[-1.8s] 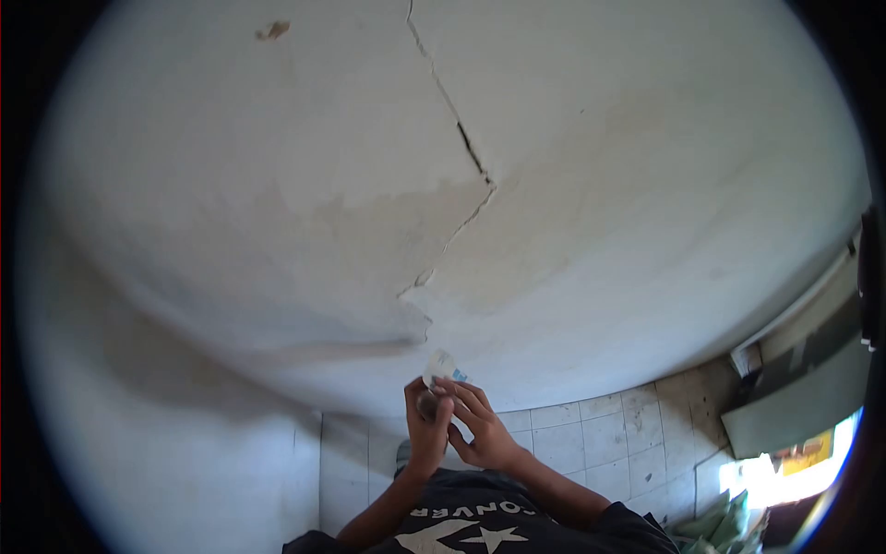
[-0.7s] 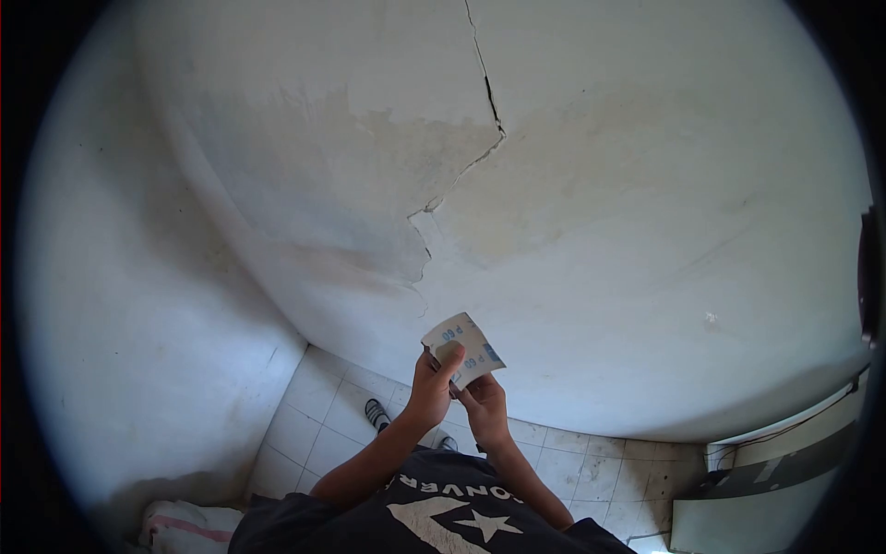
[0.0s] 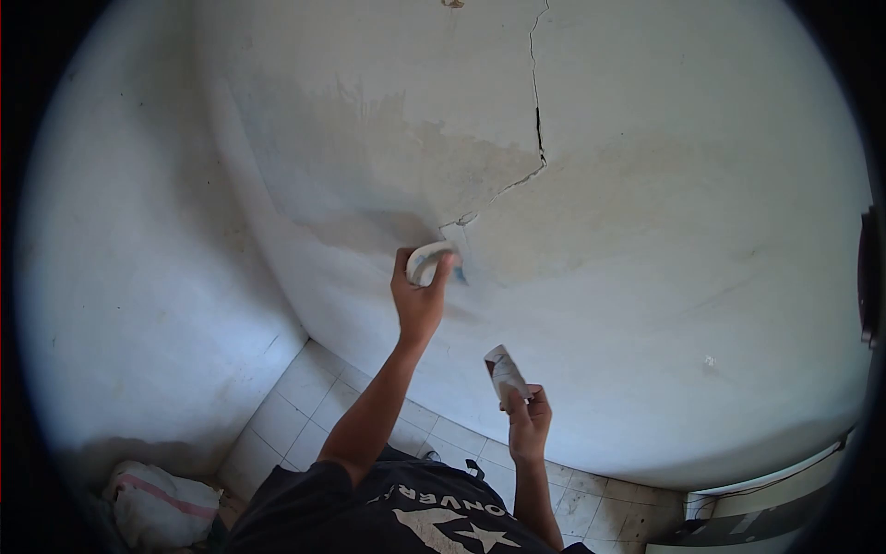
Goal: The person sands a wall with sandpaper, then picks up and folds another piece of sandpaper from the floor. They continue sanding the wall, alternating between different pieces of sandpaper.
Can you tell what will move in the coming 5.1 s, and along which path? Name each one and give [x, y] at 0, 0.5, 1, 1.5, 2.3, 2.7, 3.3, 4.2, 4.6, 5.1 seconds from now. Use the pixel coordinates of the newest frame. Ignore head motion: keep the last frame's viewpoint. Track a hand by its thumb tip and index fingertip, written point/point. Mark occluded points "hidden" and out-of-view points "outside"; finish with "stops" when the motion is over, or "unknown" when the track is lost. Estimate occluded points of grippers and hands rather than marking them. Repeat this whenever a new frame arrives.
sandpaper sheet with blue print: [432, 263] [439, 262] [430, 201] [446, 256] [457, 282] [432, 235] [435, 246] [448, 236] [468, 282] [455, 260]
rolled brown sandpaper: [505, 375] [592, 345] [643, 315] [642, 290] [620, 281] stops
left hand: [452, 257]/[436, 255] [456, 256]/[431, 245] [438, 188]/[411, 190] [454, 240]/[430, 241] [464, 265]/[427, 259] [441, 227]/[403, 226] [444, 240]/[412, 237] [457, 225]/[427, 223] [477, 269]/[454, 265] [468, 252]/[434, 240]
right hand: [513, 394]/[516, 390] [597, 366]/[599, 366] [644, 332]/[648, 333] [653, 303]/[662, 303] [635, 296]/[645, 293] stops

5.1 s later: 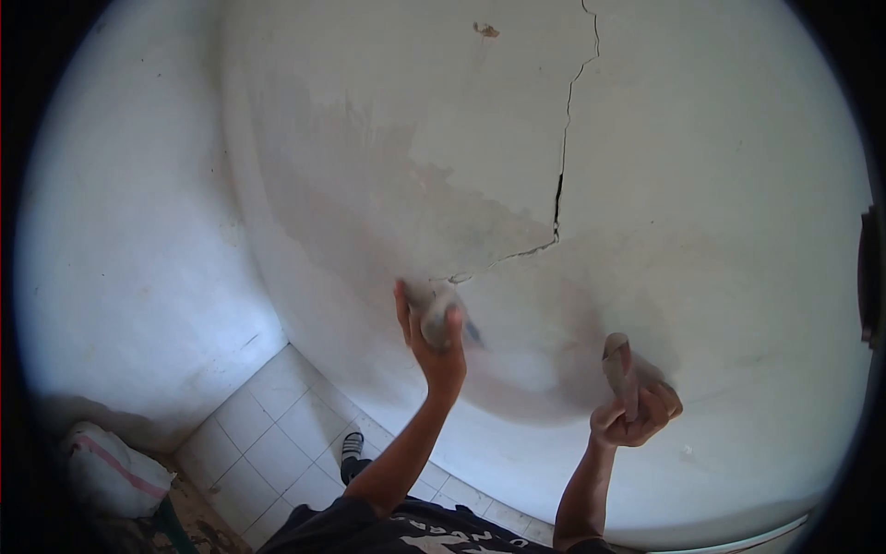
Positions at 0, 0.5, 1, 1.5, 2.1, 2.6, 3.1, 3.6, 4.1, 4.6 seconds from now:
sandpaper sheet with blue print: [442, 317] [418, 255] [453, 329] [449, 303] [455, 331] [445, 320] [449, 344] [460, 313] [455, 280] [471, 348]
left hand: [457, 312]/[423, 291] [427, 242]/[393, 229] [467, 317]/[449, 310] [466, 296]/[416, 266] [472, 330]/[448, 315] [462, 313]/[445, 306] [463, 336]/[440, 331] [479, 312]/[419, 280] [476, 282]/[407, 258] [489, 325]/[441, 310]

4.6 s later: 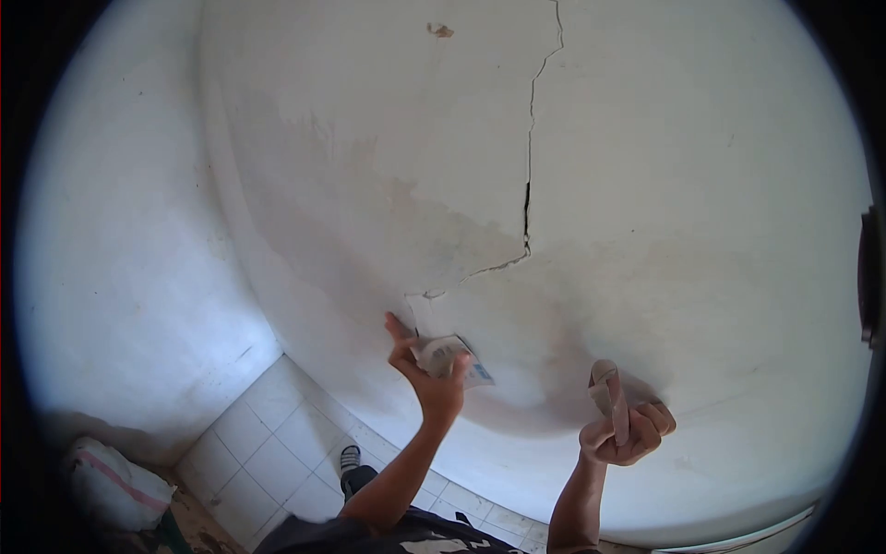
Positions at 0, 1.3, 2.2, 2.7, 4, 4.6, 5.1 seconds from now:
sandpaper sheet with blue print: [448, 360] [452, 295] [463, 299] [461, 323] [460, 246] [424, 277] [463, 223]
left hand: [467, 336]/[416, 322] [477, 293]/[413, 279] [489, 316]/[420, 284] [483, 302]/[415, 269] [495, 246]/[422, 211] [458, 275]/[394, 246] [500, 223]/[425, 174]

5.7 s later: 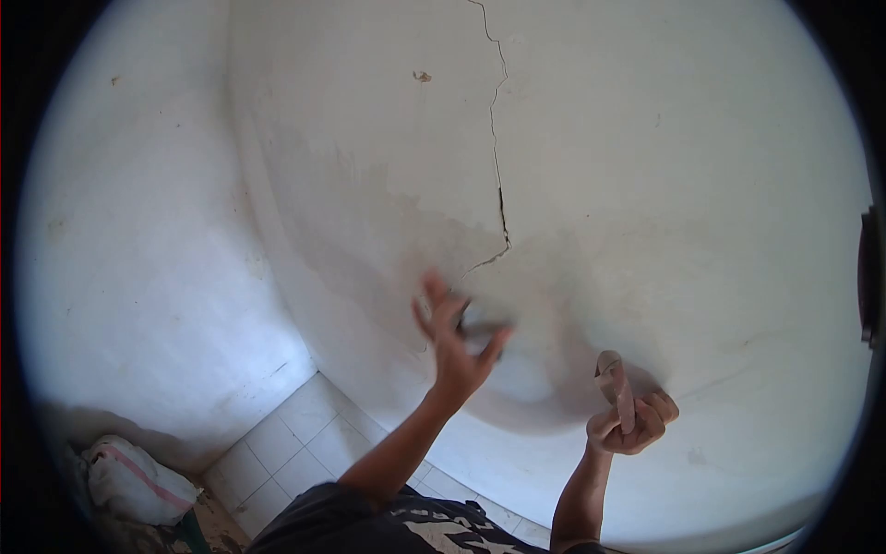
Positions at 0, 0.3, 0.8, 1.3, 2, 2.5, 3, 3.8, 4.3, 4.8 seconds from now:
sandpaper sheet with blue print: [480, 325] [542, 302] [554, 315] [507, 341] [564, 335] [574, 331] [564, 349] [409, 451] [453, 493] [408, 477]
rolled brown sandpaper: [615, 388] [619, 383] [614, 386] [675, 404] [668, 407] [666, 401] [669, 419] [620, 432] [463, 457] [390, 472]
left hand: [509, 332]/[461, 297] [561, 321]/[502, 273] [581, 333]/[530, 279] [538, 356]/[490, 315] [587, 337]/[548, 300] [568, 339]/[542, 291] [564, 351]/[565, 316] [401, 447]/[400, 426] [450, 460]/[474, 475] [409, 459]/[410, 476]
right hand: [628, 404]/[640, 405] [628, 404]/[637, 405] [629, 402]/[636, 405] [682, 419]/[687, 420] [668, 427]/[680, 426] [670, 421]/[680, 419] [679, 431]/[683, 411] [630, 451]/[635, 449] [458, 491]/[468, 485] [395, 484]/[410, 474]

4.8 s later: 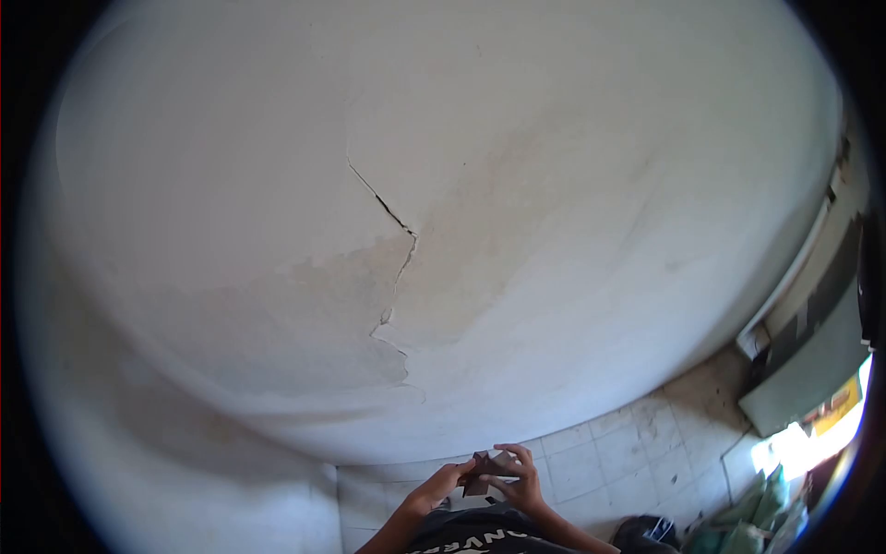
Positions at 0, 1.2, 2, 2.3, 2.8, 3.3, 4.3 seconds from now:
sandpaper sheet with blue print: [486, 471] [426, 487] [425, 467] [417, 387] [392, 359] [403, 369] [392, 367]
rolled brown sandpaper: [469, 481] [372, 460] [399, 446] [322, 395] [254, 341] [266, 351] [265, 349]
left hand: [471, 459]/[485, 469] [381, 475]/[391, 473] [401, 459]/[409, 463] [322, 410]/[344, 406] [279, 356]/[283, 329] [282, 366]/[290, 342] [283, 361]/[290, 337]
right hand: [483, 484]/[485, 467] [412, 488]/[419, 478] [418, 449]/[424, 443] [425, 366]/[434, 365] [400, 344]/[414, 347] [411, 352]/[424, 363] [401, 349]/[413, 358]

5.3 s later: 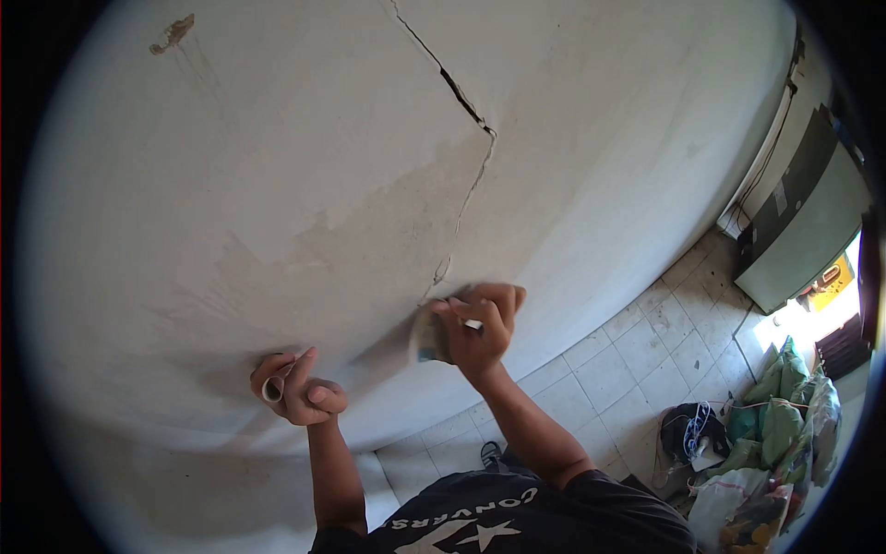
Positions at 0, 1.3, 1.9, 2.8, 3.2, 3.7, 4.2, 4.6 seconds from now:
sandpaper sheet with blue print: [431, 334] [433, 330] [455, 331] [446, 320] [444, 284] [438, 297] [446, 248] [459, 225]
right hand: [434, 302]/[460, 314] [433, 299]/[455, 303] [462, 290]/[478, 300] [456, 281]/[475, 291] [464, 246]/[482, 269] [459, 257]/[475, 278] [485, 196]/[503, 227] [490, 167]/[508, 190]

